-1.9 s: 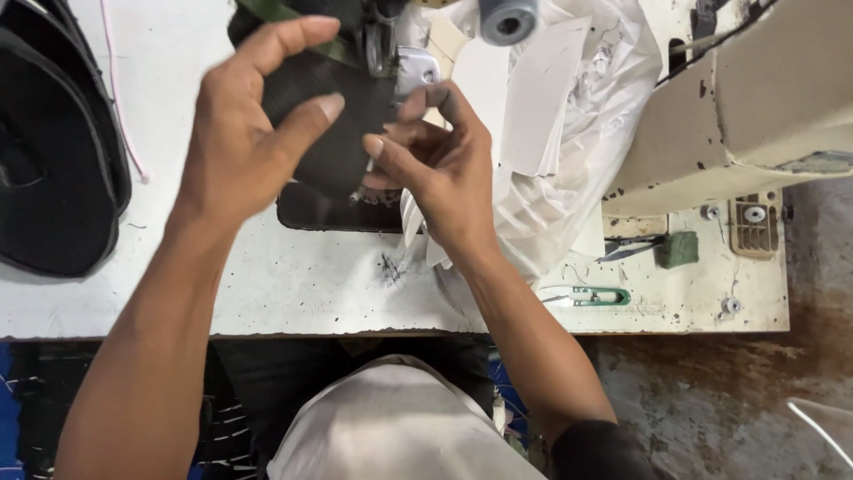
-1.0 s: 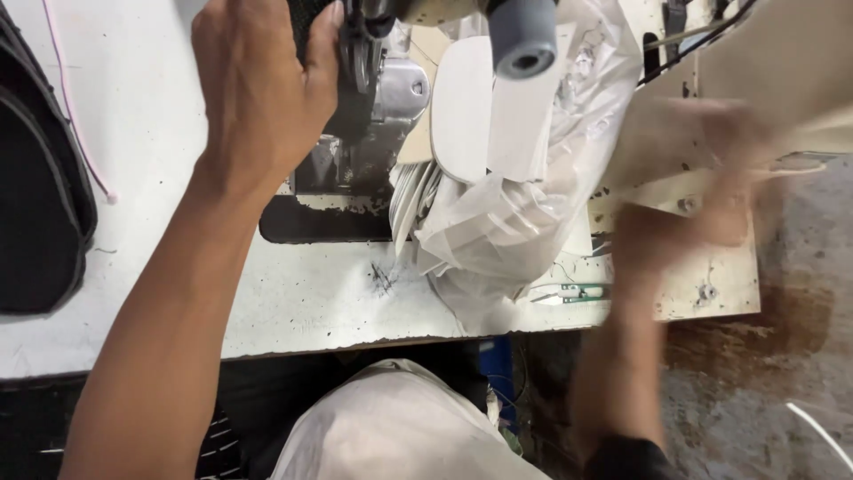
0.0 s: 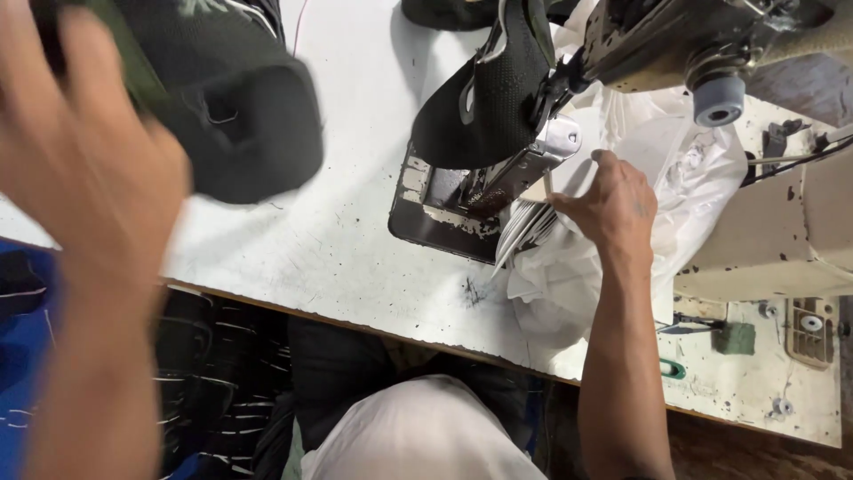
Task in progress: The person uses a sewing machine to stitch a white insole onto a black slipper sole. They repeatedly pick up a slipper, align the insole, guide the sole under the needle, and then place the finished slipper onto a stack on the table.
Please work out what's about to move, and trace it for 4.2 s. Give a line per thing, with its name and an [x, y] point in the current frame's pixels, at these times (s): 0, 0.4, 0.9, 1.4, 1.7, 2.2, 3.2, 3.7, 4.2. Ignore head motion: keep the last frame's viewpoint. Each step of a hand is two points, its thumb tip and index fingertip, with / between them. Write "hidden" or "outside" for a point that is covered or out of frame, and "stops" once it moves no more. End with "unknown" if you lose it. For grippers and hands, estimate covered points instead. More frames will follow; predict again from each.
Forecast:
black shoe upper with green strap: [213, 100] [356, 225] [311, 200] [299, 243] [297, 250] [412, 232] [480, 148] [495, 132] [509, 121]
white half-moon insert: [580, 167] [569, 185] [616, 184] [329, 235] [301, 220] hidden hidden hidden hidden
left hand: [141, 121]/[127, 82] [388, 318]/[380, 293] [328, 234]/[297, 214] [305, 281]/[295, 260] [308, 279]/[289, 265] [409, 220]/[396, 175] [473, 165]/[472, 77] [510, 145]/[528, 85] [530, 98]/[537, 79]
right hand: [551, 205]/[593, 163] [547, 213]/[597, 166] [610, 195]/[619, 180] [374, 258]/[371, 246] [355, 291]/[342, 272] [437, 286]/[444, 224] [506, 197]/[544, 176] [531, 185]/[561, 178] outside

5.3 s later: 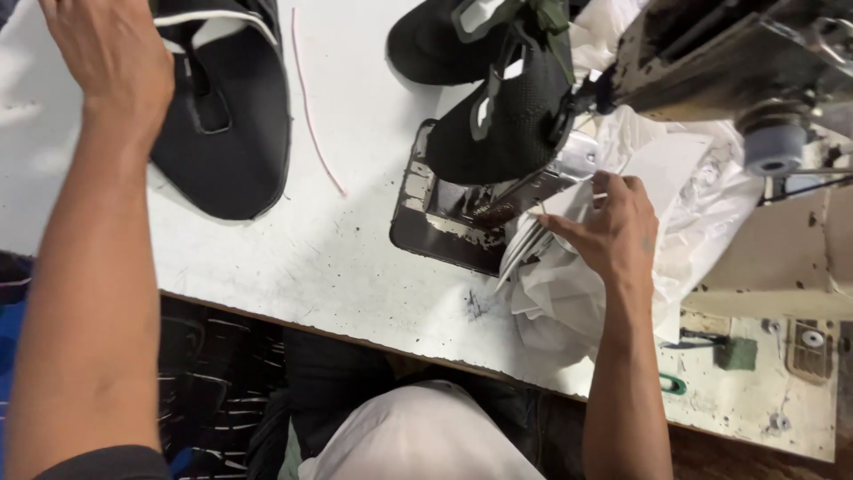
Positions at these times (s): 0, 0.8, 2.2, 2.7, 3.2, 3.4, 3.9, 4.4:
black shoe upper with green strap: [220, 113] [344, 217] [326, 241] [324, 259] [377, 259] [444, 234] [518, 224] [495, 175]
white half-moon insert: [576, 200] [619, 198] [402, 234] [364, 261] [428, 261] [521, 230] [633, 201] [621, 173]
left hand: [120, 22]/outside [383, 291]/[383, 279] [323, 287]/[310, 266] [319, 286]/[296, 282] [377, 255]/[364, 203] [455, 220]/[454, 181] [543, 190]/[549, 150] [511, 166]/[494, 68]
right hand: [543, 225]/[598, 182] [553, 227]/[622, 199] [422, 261]/[427, 254] [385, 300]/[372, 287] [409, 311]/[416, 243] [471, 282]/[482, 216] [545, 271]/[560, 205] [516, 227]/[550, 203]

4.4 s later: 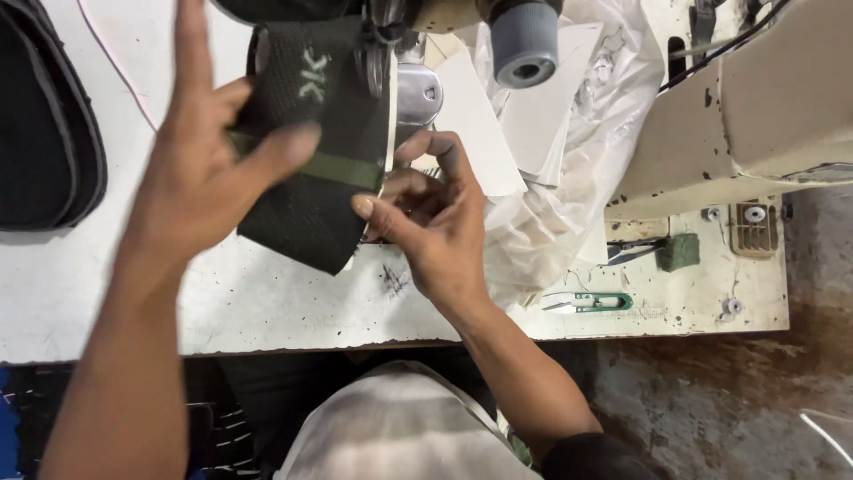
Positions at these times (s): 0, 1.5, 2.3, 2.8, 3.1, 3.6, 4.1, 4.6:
black shoe upper with green strap: [320, 140] [353, 116] [146, 185] stops
black shoe upper with green strap: [40, 120] [40, 120] outside outside outside [126, 228] [2, 323] [122, 314]
white half-moon insert: [473, 120] [473, 120] [485, 115] [557, 147] [570, 167] [591, 180] [346, 240] [238, 242]
left hand: [309, 132]/outside [354, 14]/outside outside outside outside [243, 307]/[224, 292] outside [148, 393]/[110, 351]
right hand: [359, 202]/[399, 155] [834, 218]/[832, 209] [477, 128]/[495, 99] [549, 209]/[565, 170] [551, 223]/[567, 184] [564, 235]/[579, 215] [376, 284]/[382, 270] [280, 271]/[278, 256]

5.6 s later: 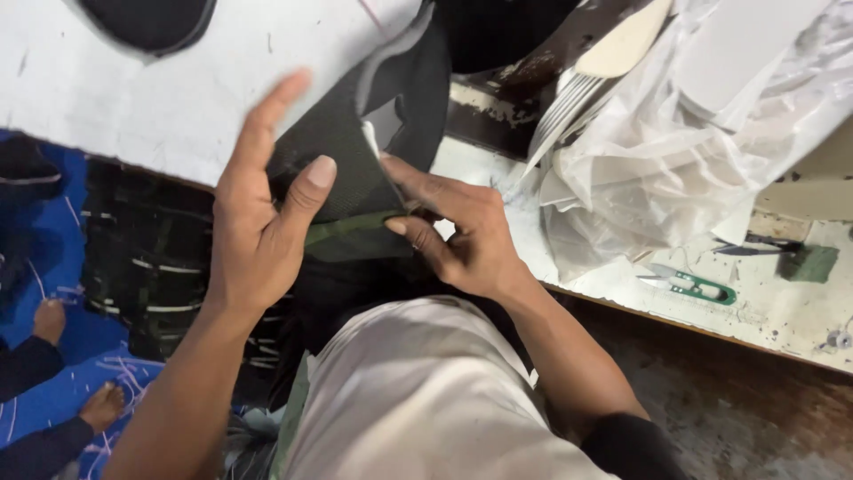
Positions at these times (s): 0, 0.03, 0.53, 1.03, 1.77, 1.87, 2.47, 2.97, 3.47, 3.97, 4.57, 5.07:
black shoe upper with green strap: [353, 160] [359, 154] [573, 83] [599, 28] outside outside outside outside outside stops
stack of white inserts: [740, 56] [740, 56] [740, 56] [740, 56] [740, 56] [740, 56] [740, 56] [751, 77] [753, 64] [754, 75] [831, 110] outside
white plastic bag: [680, 153] [680, 153] [680, 153] [680, 153] [680, 153] [680, 153] [680, 153] [680, 153] [680, 153] [680, 153] [680, 153] [718, 134]
left hand: [316, 166]/[271, 89] [330, 158]/[292, 81] [565, 46]/outside outside outside outside outside outside [561, 200]/[576, 150] [554, 190]/[566, 137] [563, 196]/[588, 170] [674, 209]/[727, 142]
right hand: [388, 228]/[386, 158] [397, 223]/[395, 151] [564, 158]/[589, 71] [575, 140]/[610, 57] [600, 54]/[653, 38] [621, 68]/[659, 55] outside [756, 61]/[807, 59] [670, 98]/[803, 39] [689, 96]/[801, 10] [751, 132]/outside [760, 214]/[835, 163]

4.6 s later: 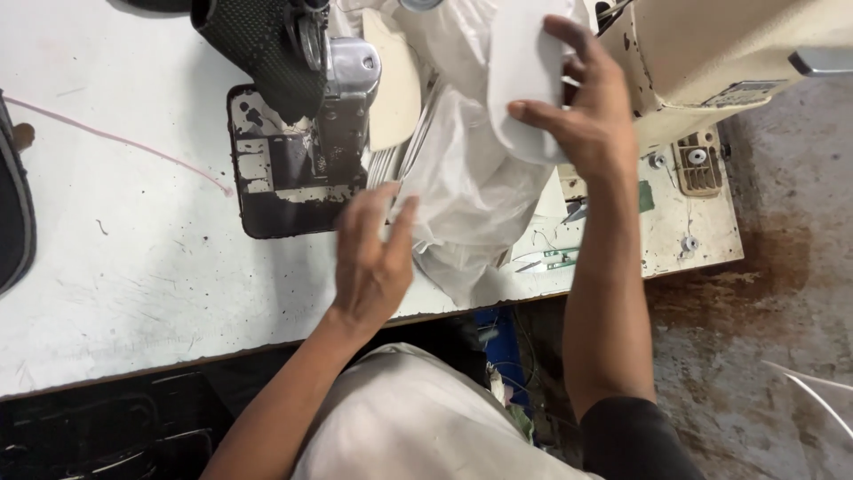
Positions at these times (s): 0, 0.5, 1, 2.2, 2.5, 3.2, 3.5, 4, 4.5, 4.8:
cream half-moon insert: [393, 83] [393, 83] [393, 83] [393, 83] [393, 83] [387, 156] [417, 137] [427, 76] [421, 85] [424, 77]
stack of white inserts: [530, 80] [575, 119] [624, 125] [483, 80] [476, 90] [447, 78] [431, 106] stops
white plastic bag: [473, 173] [482, 127] [497, 136] [511, 161] [521, 140] stops
left hand: [410, 222]/[411, 195] [499, 189]/[503, 123] [507, 175]/[494, 114] [561, 246]/[565, 197] [421, 190]/[417, 159] [341, 205]/[359, 204] [382, 203]/[406, 204] [429, 223]/[421, 191] [420, 230]/[415, 199] [476, 207]/[437, 134]
right hand: [509, 111]/[551, 21] [549, 166]/[579, 103] [578, 174]/[602, 138] [474, 71]/[504, 14] [462, 80]/[489, 30] [448, 83]/[474, 26] [467, 120]/[482, 85] [421, 140]/[429, 95] [435, 117]/[442, 114] [453, 122]/[442, 98]

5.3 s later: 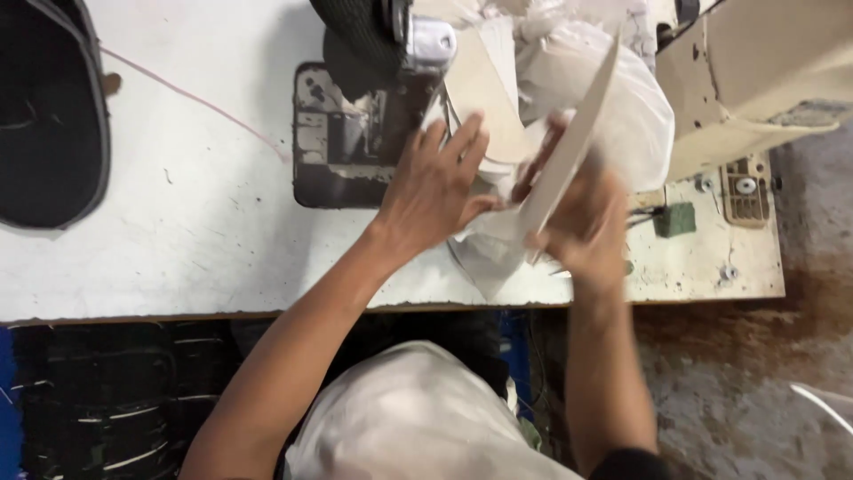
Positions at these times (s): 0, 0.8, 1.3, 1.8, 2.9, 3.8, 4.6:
black shoe upper with green strap: [47, 113] [18, 107] [222, 163] [185, 201] [187, 194] [377, 56] [363, 52]
cream half-moon insert: [573, 144] [322, 213] [416, 230] [422, 260] hidden hidden hidden
left hand: [501, 215]/[473, 130] outside [295, 282]/[285, 276] [211, 200]/[171, 189] [211, 208]/[126, 166] [344, 71]/[337, 18] [340, 85]/[339, 26]
right hand: [526, 232]/[552, 129] [340, 235]/[336, 208] [420, 256]/[419, 225] [435, 280]/[433, 258] [297, 248]/[286, 182] [405, 171]/[405, 100] [386, 131]/[414, 101]

